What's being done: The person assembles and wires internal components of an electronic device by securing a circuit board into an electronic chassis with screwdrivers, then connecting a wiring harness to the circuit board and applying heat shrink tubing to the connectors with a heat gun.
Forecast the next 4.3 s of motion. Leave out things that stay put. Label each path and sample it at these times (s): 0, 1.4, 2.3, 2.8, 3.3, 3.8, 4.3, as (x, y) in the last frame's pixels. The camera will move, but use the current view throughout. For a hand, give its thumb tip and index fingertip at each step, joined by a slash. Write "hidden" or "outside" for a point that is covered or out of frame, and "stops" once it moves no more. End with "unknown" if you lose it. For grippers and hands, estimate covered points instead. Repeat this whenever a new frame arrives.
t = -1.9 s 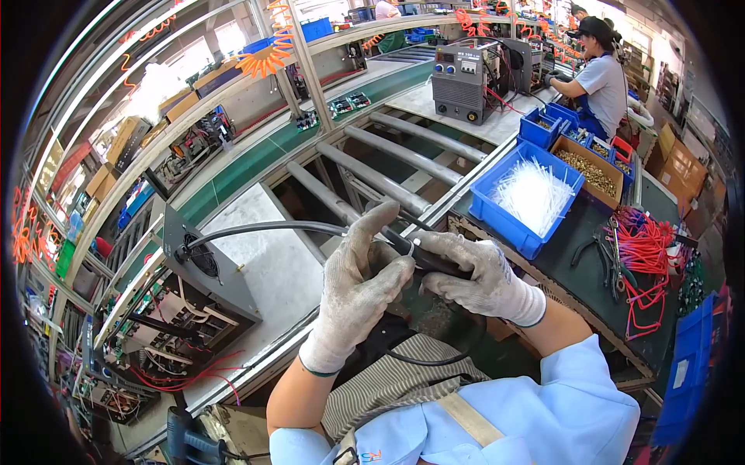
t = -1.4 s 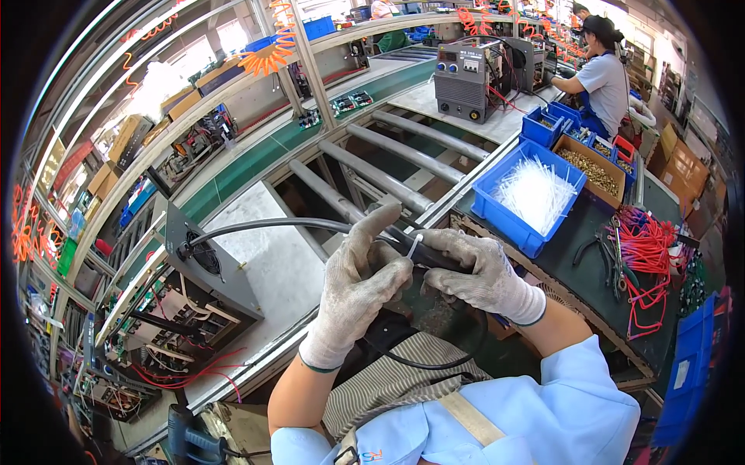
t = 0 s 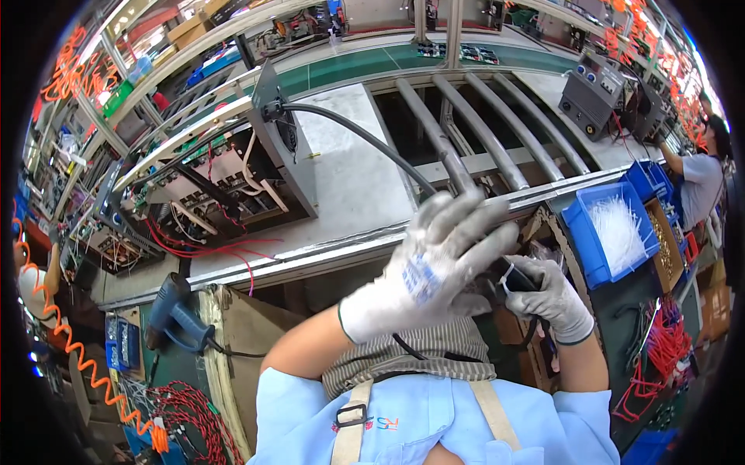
black power cable: (519, 282) (479, 261) (465, 252) (464, 262) (444, 257) (479, 257) (547, 179)
white zip tie: (506, 279) (482, 240) (485, 230) (471, 238) (464, 251) (535, 242) hidden
left hand: (490, 285)/(505, 242) (455, 256)/(472, 205) (456, 248)/(469, 223) (456, 257)/(453, 241) (450, 269)/(453, 236) (521, 258)/(524, 246) (395, 217)/(391, 188)
right hand: (504, 302)/(494, 267) (514, 281)/(499, 241) (487, 258)/(494, 227) (473, 259)/(464, 259) (448, 278)/(456, 252) (496, 272)/(495, 238) (563, 194)/(565, 173)

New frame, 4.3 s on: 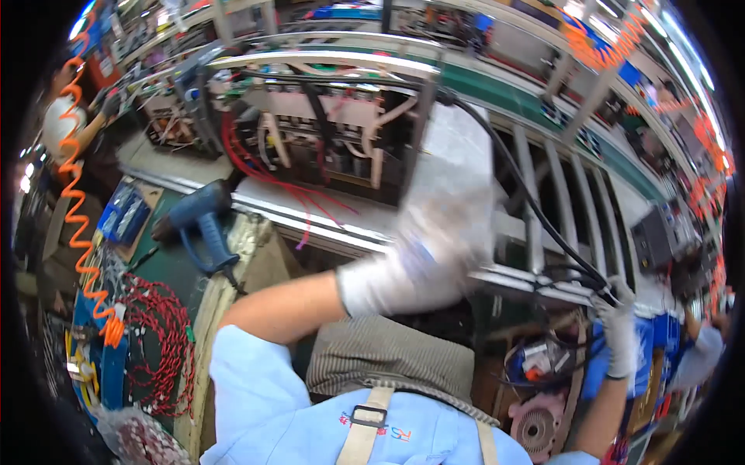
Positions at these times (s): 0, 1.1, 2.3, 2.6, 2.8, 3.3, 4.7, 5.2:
black power cable: (588, 282) hidden (561, 227) stops
open welding machine chassis with circuit boards: (320, 122) (395, 127) (470, 181) (477, 183) (474, 183) (478, 214) (482, 154) (471, 160)
left hand: (477, 258)/(493, 231) (280, 120)/(261, 92) (409, 213)/(422, 201) (410, 224)/(414, 201) (388, 210)/(396, 205) (400, 219)/(400, 206) (456, 187)/(450, 175) (431, 218)/(442, 211)
right hand: (595, 302)/(606, 285) (535, 160)/(551, 103) (603, 200)/(595, 185) (602, 225)/(608, 208) (621, 279)/(638, 252) (561, 94)/(549, 85) (453, 85)/(441, 74) (455, 85)/(443, 74)

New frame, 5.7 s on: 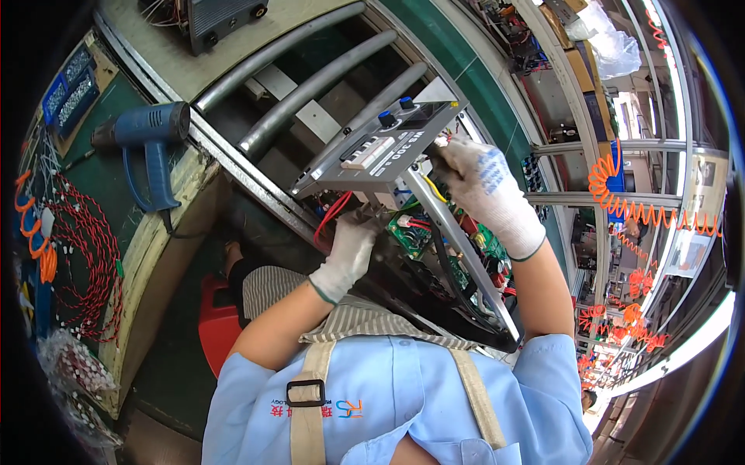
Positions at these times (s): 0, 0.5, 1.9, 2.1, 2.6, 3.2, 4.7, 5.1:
white wires with plug: hidden hidden (446, 178) (402, 158) (417, 175) hidden (418, 162) (418, 162)
red and black twisted wire with white connector: (427, 126) (427, 126) (427, 126) (424, 125) (418, 123) (411, 122) (439, 130) (417, 153)
left hand: (384, 217)/(387, 214) (357, 201)/(371, 192) (452, 181)/(451, 186) (414, 164)/(414, 157) (413, 182)/(425, 169) (366, 164)/(373, 160) (378, 140)/(422, 130) (388, 144)/(403, 138)
right hand: (441, 168)/(446, 161) (419, 180)/(419, 172) (442, 189)/(486, 134) (412, 207)/(434, 167) (434, 189)/(421, 197) (400, 267)/(419, 242) (467, 204)/(461, 186) (438, 238)/(429, 216)

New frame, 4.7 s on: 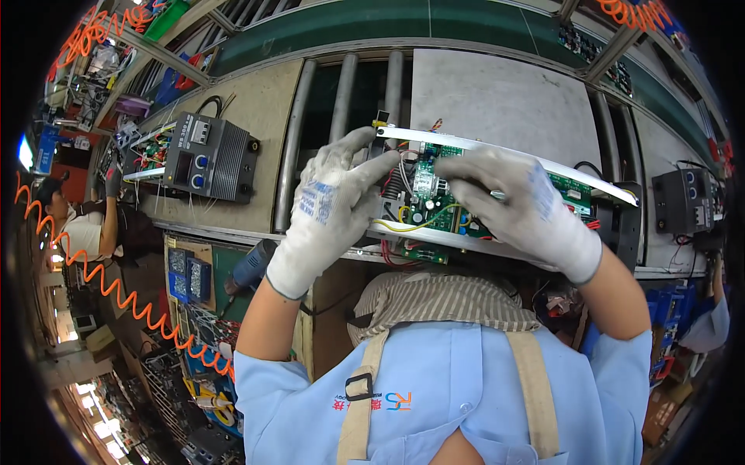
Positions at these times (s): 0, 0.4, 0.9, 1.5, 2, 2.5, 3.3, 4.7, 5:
red and black twisted wire with white connector: (392, 151) (407, 171) (411, 159) (438, 127) (428, 136) (419, 144) stops
left hand: (368, 191)/(390, 156) (390, 176)/(397, 162) (401, 174)/(396, 161) (408, 158)/(410, 147) (422, 148)/(428, 138) (424, 206)/(425, 184) (425, 201)/(423, 185) (426, 197)/(417, 191) (422, 193)/(411, 188)
right hand: (455, 193)/(446, 178) (456, 235)/(444, 217) (431, 168)/(427, 148) (443, 113)/(437, 112) (435, 150)/(417, 141) (445, 143)/(439, 140) (444, 143)/(438, 137) (428, 143)/(425, 131) (429, 134)/(424, 127)

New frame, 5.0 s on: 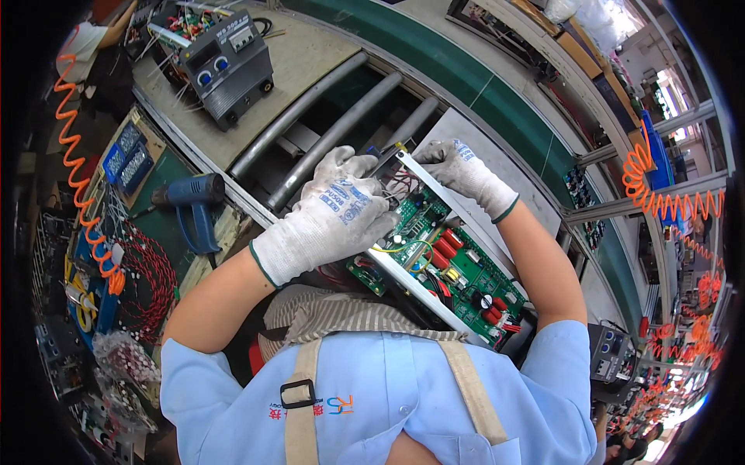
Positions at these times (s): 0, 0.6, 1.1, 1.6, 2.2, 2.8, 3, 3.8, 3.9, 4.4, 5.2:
red and black twisted wire with white connector: (402, 178) hidden hidden hidden (387, 157) (406, 181) (403, 187) (389, 191) (390, 193) (393, 189) (403, 184)
left hand: (382, 221)/(374, 210) (362, 188)/(375, 171) (351, 199)/(361, 193) (364, 188)/(376, 181) (394, 175)/(393, 160) (397, 190)/(393, 182) (380, 209)/(383, 196) (365, 218)/(358, 198) (368, 217)/(360, 199) (368, 213)/(363, 203) (393, 182)/(382, 179)
right hand: (413, 177)/(412, 169) (397, 185)/(385, 182) (402, 170)/(395, 168) (405, 171)/(400, 169) (420, 164)/(416, 156) (443, 159)/(427, 149) (432, 157)/(429, 159) (405, 163)/(399, 158) (404, 163)/(398, 159) (411, 164)/(403, 158) (410, 176)/(403, 164)

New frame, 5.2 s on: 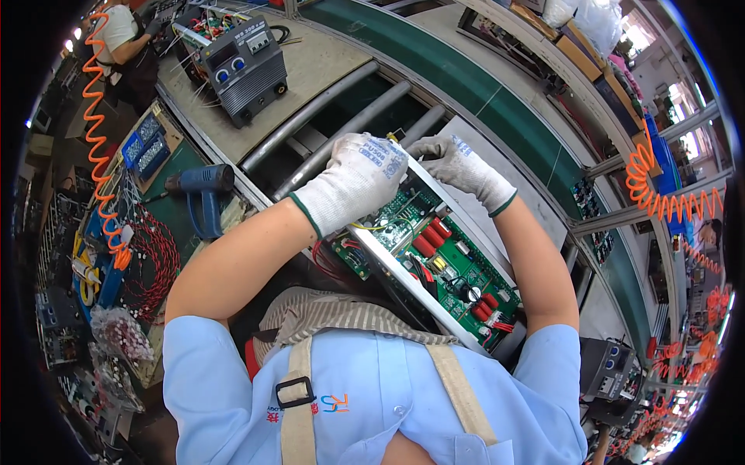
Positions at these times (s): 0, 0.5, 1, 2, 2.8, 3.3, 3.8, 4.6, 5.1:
left hand: (390, 175)/(380, 173) (389, 178)/(392, 162) (391, 185)/(395, 163) (391, 193)/(391, 179) (387, 177)/(384, 154) (388, 183)/(381, 169) (379, 178)/(389, 162) (393, 186)/(405, 169) (389, 183)/(405, 174)
right hand: (407, 172)/(402, 161) (427, 174)/(415, 161) (430, 181)/(420, 168) (422, 164)/(421, 156) (422, 158)/(416, 155) (415, 169)/(408, 164) (415, 164)/(406, 150) (441, 207)/(443, 171) (405, 191)/(415, 177)

